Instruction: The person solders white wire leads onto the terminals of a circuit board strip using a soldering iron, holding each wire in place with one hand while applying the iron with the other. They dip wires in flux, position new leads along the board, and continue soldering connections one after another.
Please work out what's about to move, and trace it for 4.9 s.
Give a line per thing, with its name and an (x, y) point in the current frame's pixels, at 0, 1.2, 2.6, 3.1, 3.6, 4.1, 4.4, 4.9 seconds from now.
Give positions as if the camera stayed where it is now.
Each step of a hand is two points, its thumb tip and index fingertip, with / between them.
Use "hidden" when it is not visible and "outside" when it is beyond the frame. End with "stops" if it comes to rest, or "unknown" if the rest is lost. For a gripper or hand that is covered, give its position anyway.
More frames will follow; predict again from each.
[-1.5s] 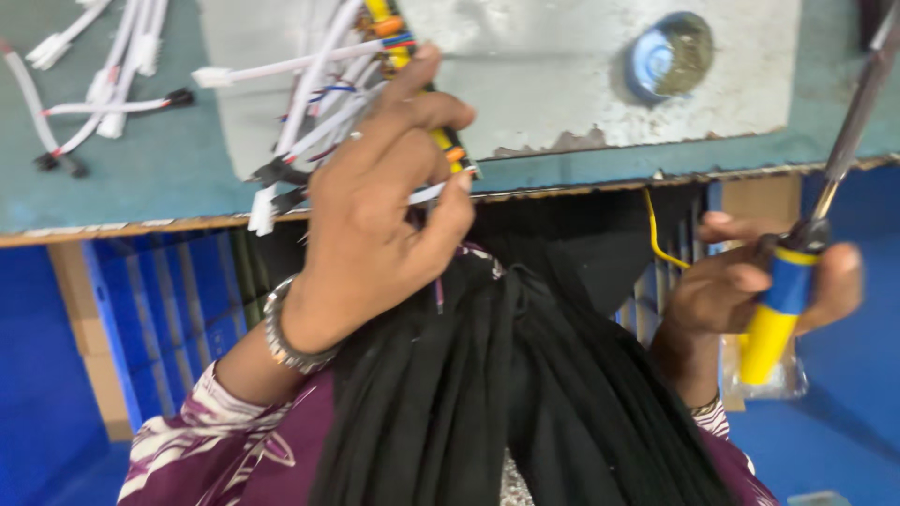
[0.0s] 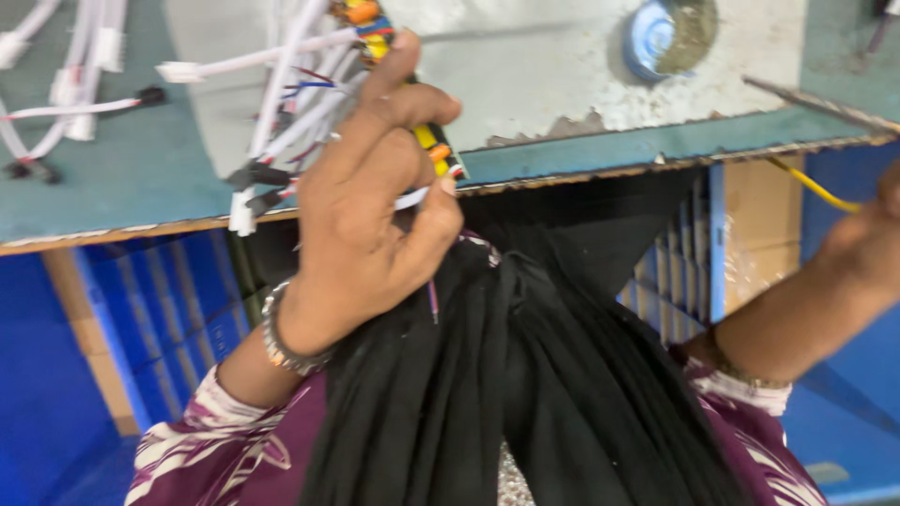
yellow and blue soldering iron: (879, 124) (637, 144) (640, 142) (629, 145) (614, 146) (620, 138) (615, 138) (612, 138)
green circuit board strip with components and wires: (380, 53) (383, 37) (414, 20) (397, 29) stops
left hand: (439, 173)/(415, 191) (446, 186)/(420, 199) (442, 184)/(431, 196) (423, 186)/(404, 206) (421, 186)/(403, 206) (419, 184)/(398, 207) (419, 183)/(401, 203) (422, 182)/(404, 201)
right hand: outside/(891, 151) (687, 127)/(645, 134) (693, 124)/(647, 134) (675, 126)/(635, 137) (657, 126)/(619, 142) (666, 117)/(628, 133) stops

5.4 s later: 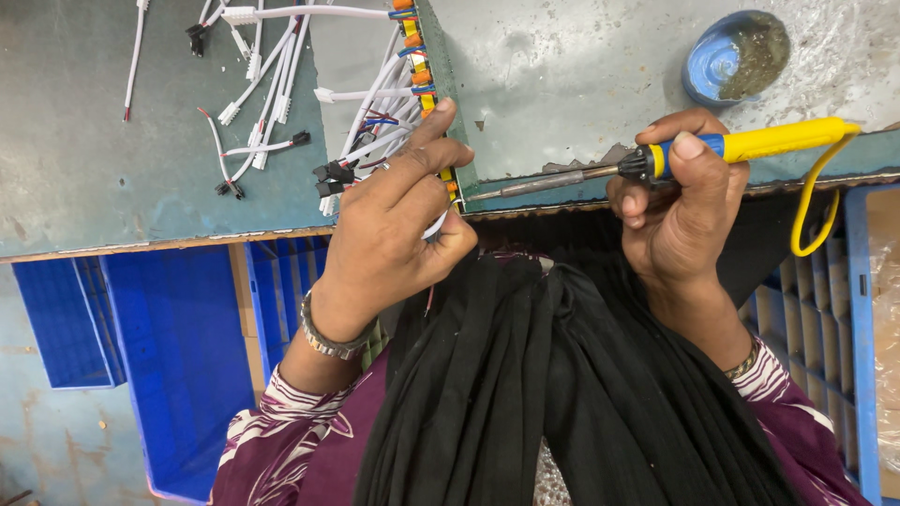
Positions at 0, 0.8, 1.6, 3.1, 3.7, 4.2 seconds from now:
yellow and blue soldering iron: (644, 163) (645, 169) (634, 179) (643, 186) (648, 190) (676, 203)
green circuit board strip with components and wires: (425, 80) (433, 86) (428, 86) (436, 93) (438, 94) (435, 101)
right hand: (689, 139)/(652, 158) (693, 146)/(655, 162) (678, 163)/(643, 170) (683, 174)/(652, 178) (689, 176)/(656, 177) (728, 195)/(694, 195)

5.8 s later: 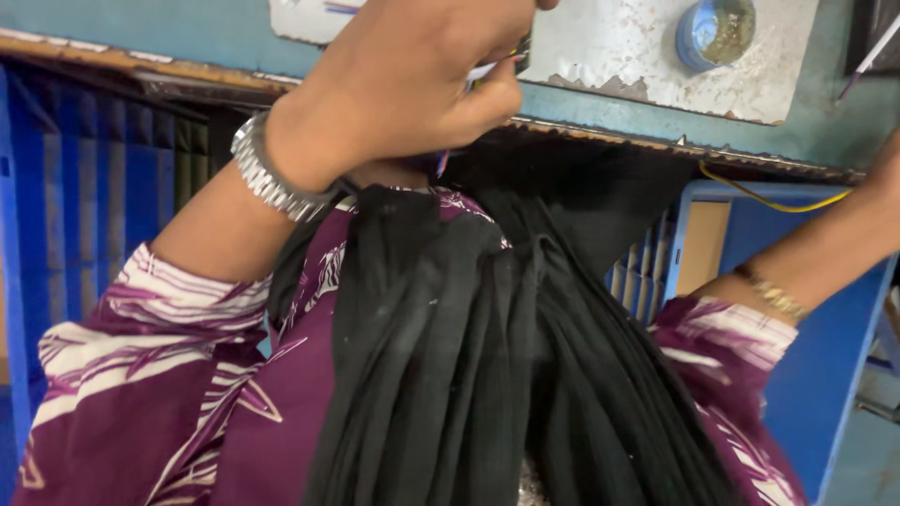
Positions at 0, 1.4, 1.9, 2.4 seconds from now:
green circuit board strip with components and wires: (522, 42) outside outside outside
right hand: outside (513, 52)/(527, 12) (517, 75)/(517, 54) (524, 74)/(537, 51)

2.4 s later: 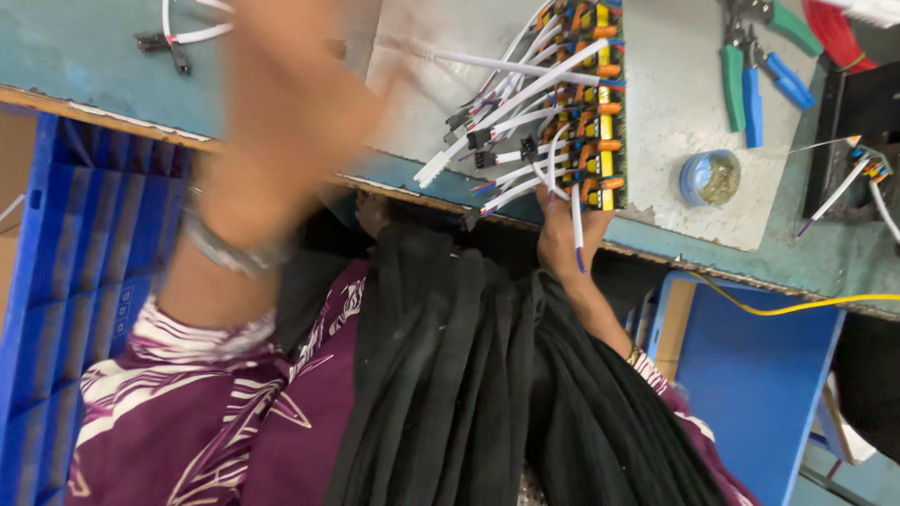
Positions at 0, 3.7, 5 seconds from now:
green circuit board strip with components and wires: (599, 96) (568, 89) (520, 122)
left hand: (415, 42)/(386, 17) outside/(508, 3) (474, 230)/(477, 223)
right hand: (550, 184)/(564, 169) (517, 155)/(604, 101) unknown

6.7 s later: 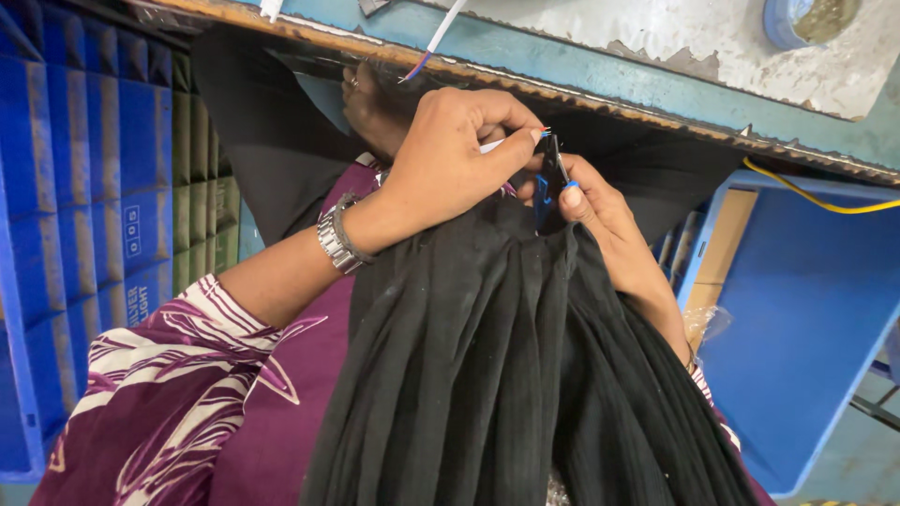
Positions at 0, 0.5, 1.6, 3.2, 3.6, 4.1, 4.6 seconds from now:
white wire lead with red and blue ends: (489, 146) (496, 144) (496, 157) (476, 189) (479, 201) (450, 150) (476, 149)
blue-handled wire cutters: (553, 176) (559, 176) (558, 185) (541, 206) (643, 197) hidden hidden
left hand: (534, 131)/(536, 139) (537, 133)/(537, 137) (533, 146)/(539, 147) (512, 186)/(516, 184) (514, 199)/(515, 194) (456, 152)/(470, 146) (492, 153)/(499, 151)
right hand: (570, 187)/(529, 165) (567, 187)/(537, 171) (564, 195)/(535, 186) (542, 222)/(521, 210) (667, 213)/(632, 181) unknown

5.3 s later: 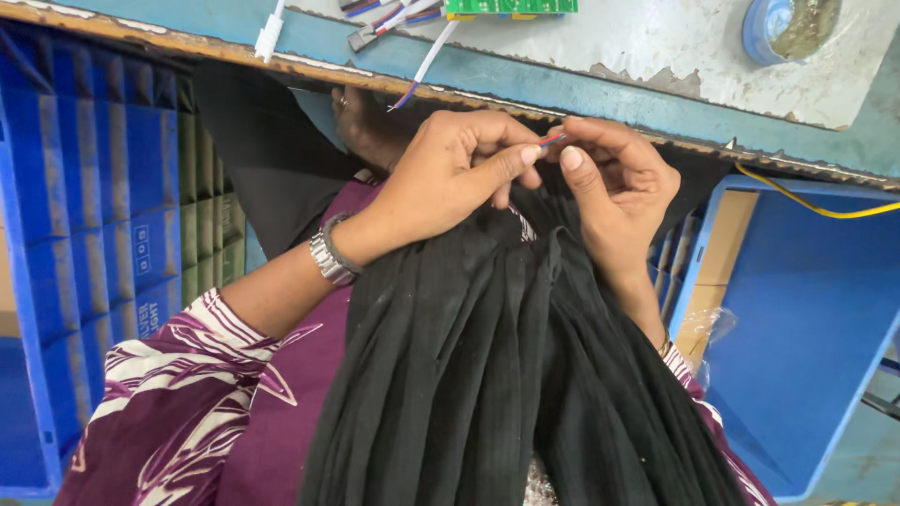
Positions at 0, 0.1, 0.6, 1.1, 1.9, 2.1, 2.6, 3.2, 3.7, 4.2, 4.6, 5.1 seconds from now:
white wire lead with red and blue ends: (513, 152) (514, 152) (464, 133) (419, 86) (386, 65) (398, 73) (411, 58) (422, 70) (427, 85) (445, 115) (477, 125) (510, 128)
left hand: (531, 154)/(541, 157) (529, 155)/(537, 160) (516, 114)/(527, 116) (456, 64)/(472, 59) (448, 58)/(446, 32) (462, 74)/(455, 53) (461, 44)/(461, 29) (479, 44)/(478, 31) (482, 68)/(481, 55) (511, 101)/(510, 97) (541, 122)/(537, 117) (572, 133)/(558, 126)
right hand: (569, 153)/(575, 125) (568, 153)/(574, 125) (550, 108)/(557, 90) (524, 68)/(548, 35) (495, 106)/(517, 31) (489, 121)/(507, 35) (504, 116)/(532, 36) (497, 122)/(518, 45) (508, 132)/(515, 46) (516, 165)/(529, 78) (558, 155)/(577, 81) (576, 113)/(572, 108)

